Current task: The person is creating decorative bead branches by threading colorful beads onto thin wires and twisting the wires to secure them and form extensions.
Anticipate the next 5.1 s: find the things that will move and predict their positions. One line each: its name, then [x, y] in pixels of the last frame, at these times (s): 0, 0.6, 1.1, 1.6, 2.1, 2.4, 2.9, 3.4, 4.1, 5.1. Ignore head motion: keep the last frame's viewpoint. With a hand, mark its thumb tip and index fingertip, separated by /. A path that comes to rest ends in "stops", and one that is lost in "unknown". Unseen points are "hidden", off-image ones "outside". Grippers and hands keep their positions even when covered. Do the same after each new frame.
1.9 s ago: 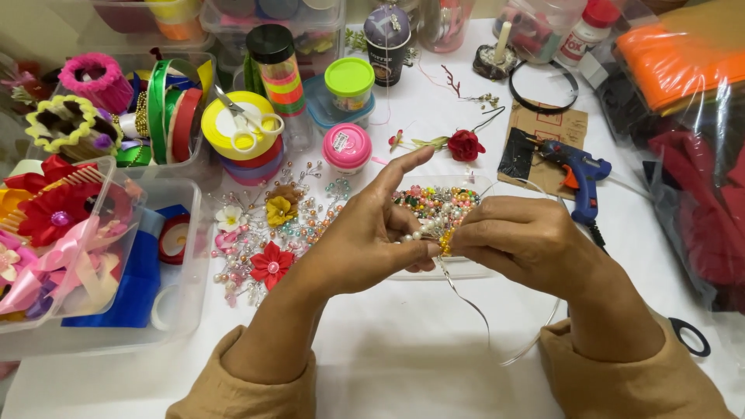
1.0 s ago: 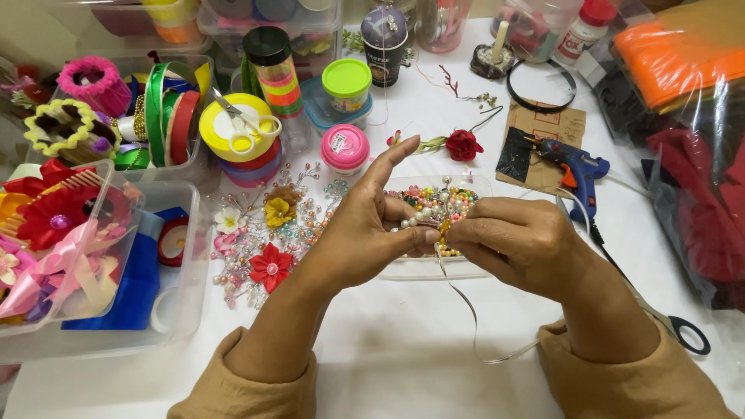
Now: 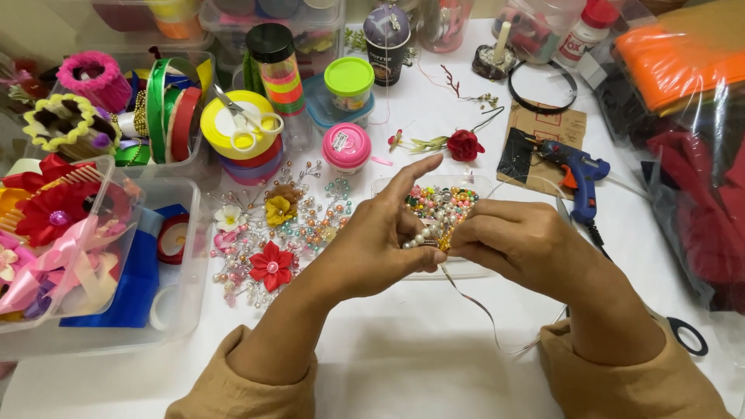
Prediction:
wire branch with white and gold beads: [435, 235] [394, 209] [402, 202] [450, 221] [522, 199] [525, 198] [521, 202] [517, 207] [467, 239] [468, 243]
left hand: [441, 258]/[444, 158] [400, 230]/[400, 143] [411, 215]/[390, 128] [457, 237]/[447, 157] [421, 210]/[426, 207] [411, 212]/[414, 214] [415, 208]/[420, 215] [431, 211]/[422, 215] [434, 194]/[443, 189] [445, 197]/[454, 194]
right hand: [452, 247]/[459, 243] [556, 180]/[552, 175] [477, 175]/[472, 172] [504, 163]/[499, 165] [546, 147]/[549, 148] [549, 148]/[548, 145] [542, 158]/[539, 152] [530, 166]/[527, 160] [458, 207]/[452, 204] [461, 211]/[453, 208]

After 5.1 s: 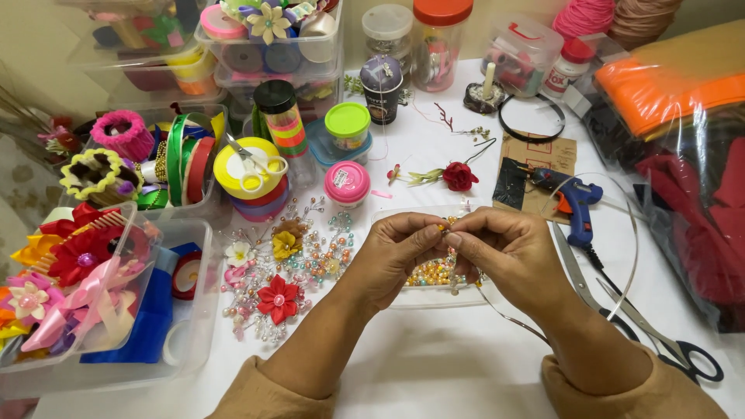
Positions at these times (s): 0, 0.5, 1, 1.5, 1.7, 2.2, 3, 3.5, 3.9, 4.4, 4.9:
wire branch with white and gold beads: [463, 270] [464, 273] [460, 279] [468, 286] [466, 287] [454, 259] [447, 260] [442, 270] [447, 253] [446, 216] [454, 220]
left hand: [439, 227]/[448, 223] [444, 228]/[447, 220] [445, 230]/[448, 223] [450, 234]/[454, 226] [451, 236]/[452, 227] [444, 226]/[445, 221] [454, 245]/[459, 243] [458, 263]/[457, 260] [444, 228]/[455, 213] [448, 231]/[435, 203] [454, 236]/[455, 229]
right hand: [454, 240]/[447, 237] [455, 243]/[449, 237] [457, 237]/[452, 239] [459, 239]/[458, 242] [457, 239]/[460, 226] [454, 244]/[453, 211] [457, 232]/[450, 228] [496, 195]/[491, 196] [524, 180]/[521, 181] [538, 181]/[535, 181] [546, 169]/[548, 169]

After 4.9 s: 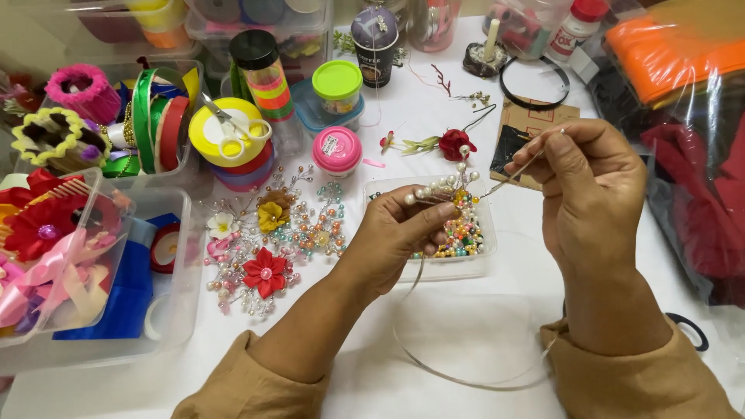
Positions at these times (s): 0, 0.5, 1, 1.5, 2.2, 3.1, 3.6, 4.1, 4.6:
wire branch with white and gold beads: [452, 192] [434, 185] [443, 190] [435, 194] [421, 197] [433, 198] [434, 209] stops
left hand: [450, 209]/[452, 201] [437, 196]/[437, 192] [443, 202]/[438, 199] [447, 205]/[439, 186] [437, 209]/[423, 164] [436, 213]/[409, 152] [437, 225]/[412, 152] [434, 230]/[417, 154] [436, 231]/[413, 149]
right hand: [554, 136]/[557, 137] [475, 185]/[474, 170] [463, 189]/[462, 190] [456, 198]/[454, 196] [459, 200]/[454, 199] [451, 206]/[444, 206] [445, 216]/[445, 213] stops

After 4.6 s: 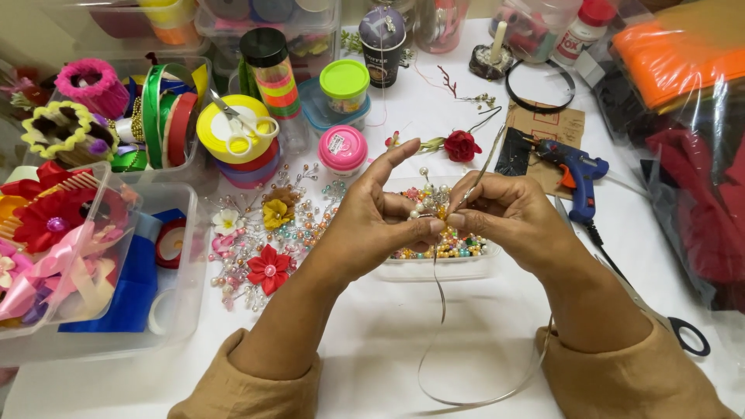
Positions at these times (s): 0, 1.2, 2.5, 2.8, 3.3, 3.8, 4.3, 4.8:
wire branch with white and gold beads: [438, 211] [485, 207] [569, 213] [571, 214] [567, 213] [536, 213] [501, 224] hidden
left hand: [441, 231]/[420, 149] [422, 193]/[421, 158] [397, 214]/[409, 217] [399, 234]/[410, 229] [402, 228]/[411, 231] [430, 204]/[432, 206] [452, 181]/[459, 169] [451, 194]/[459, 182]
right hand: [449, 218]/[447, 215] [560, 151]/[561, 152] [661, 139]/[650, 139] [663, 140]/[650, 134] [657, 141]/[641, 144] [580, 148]/[581, 146] [476, 194]/[475, 183] [482, 193]/[483, 184]

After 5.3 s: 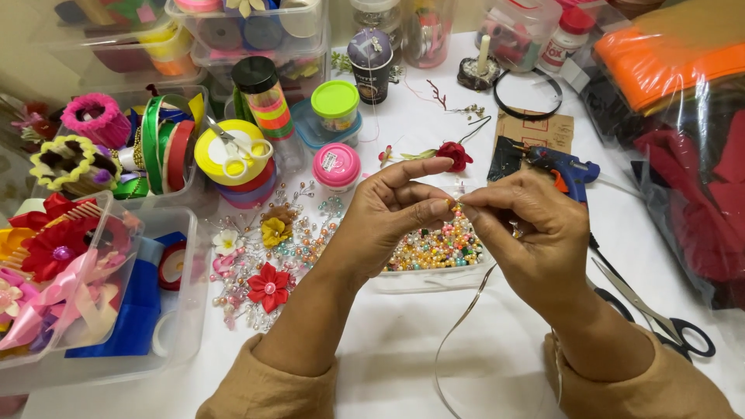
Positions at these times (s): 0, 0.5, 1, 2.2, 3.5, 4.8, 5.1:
wire branch with white and gold beads: hidden hidden hidden hidden [482, 257] [442, 275] [442, 261]
left hand: [446, 205]/[451, 164] [445, 204]/[450, 163] [445, 204]/[450, 164] [453, 209]/[442, 149] [443, 214]/[423, 129] [473, 226]/[443, 141] [470, 222]/[435, 134]
right hand: [468, 204]/[465, 200] [466, 203]/[463, 200] [465, 204]/[464, 202] [459, 207]/[461, 204] [457, 226]/[458, 203] [462, 215]/[461, 213] [465, 205]/[468, 210]

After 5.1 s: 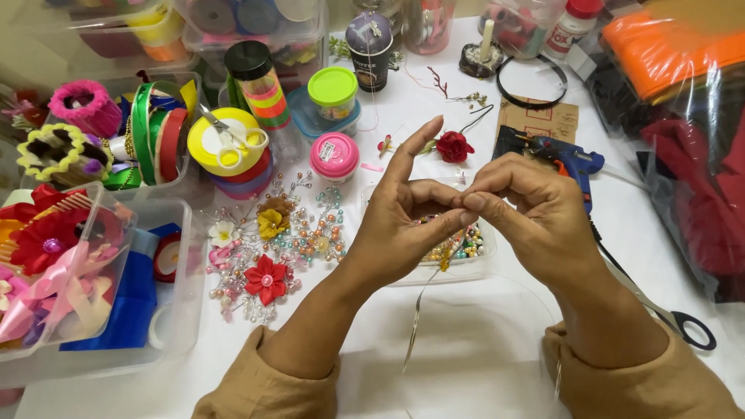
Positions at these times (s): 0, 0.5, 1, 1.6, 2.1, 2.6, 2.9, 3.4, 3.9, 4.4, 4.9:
wire branch with white and gold beads: [442, 255] [442, 231] [445, 209] [449, 190] [443, 192] [445, 199] [443, 201] [439, 200] [398, 176] [409, 180] [411, 182]
left hand: [473, 215]/[437, 123] [467, 226]/[448, 127] [470, 206]/[411, 111] [454, 201]/[416, 132] [450, 204]/[404, 122] [451, 215]/[415, 131] [452, 214]/[418, 129] [447, 210]/[424, 128] [411, 188]/[369, 102] [425, 194]/[385, 108] [424, 193]/[386, 108]
right hand: [467, 197]/[470, 202] [526, 153]/[525, 153] [472, 189]/[475, 190] [489, 172]/[491, 177] [465, 199]/[465, 200] [459, 205]/[464, 201] [459, 208]/[458, 206] [454, 195]/[461, 200] [429, 218]/[424, 216] [428, 219]/[415, 208] [422, 220]/[410, 208]

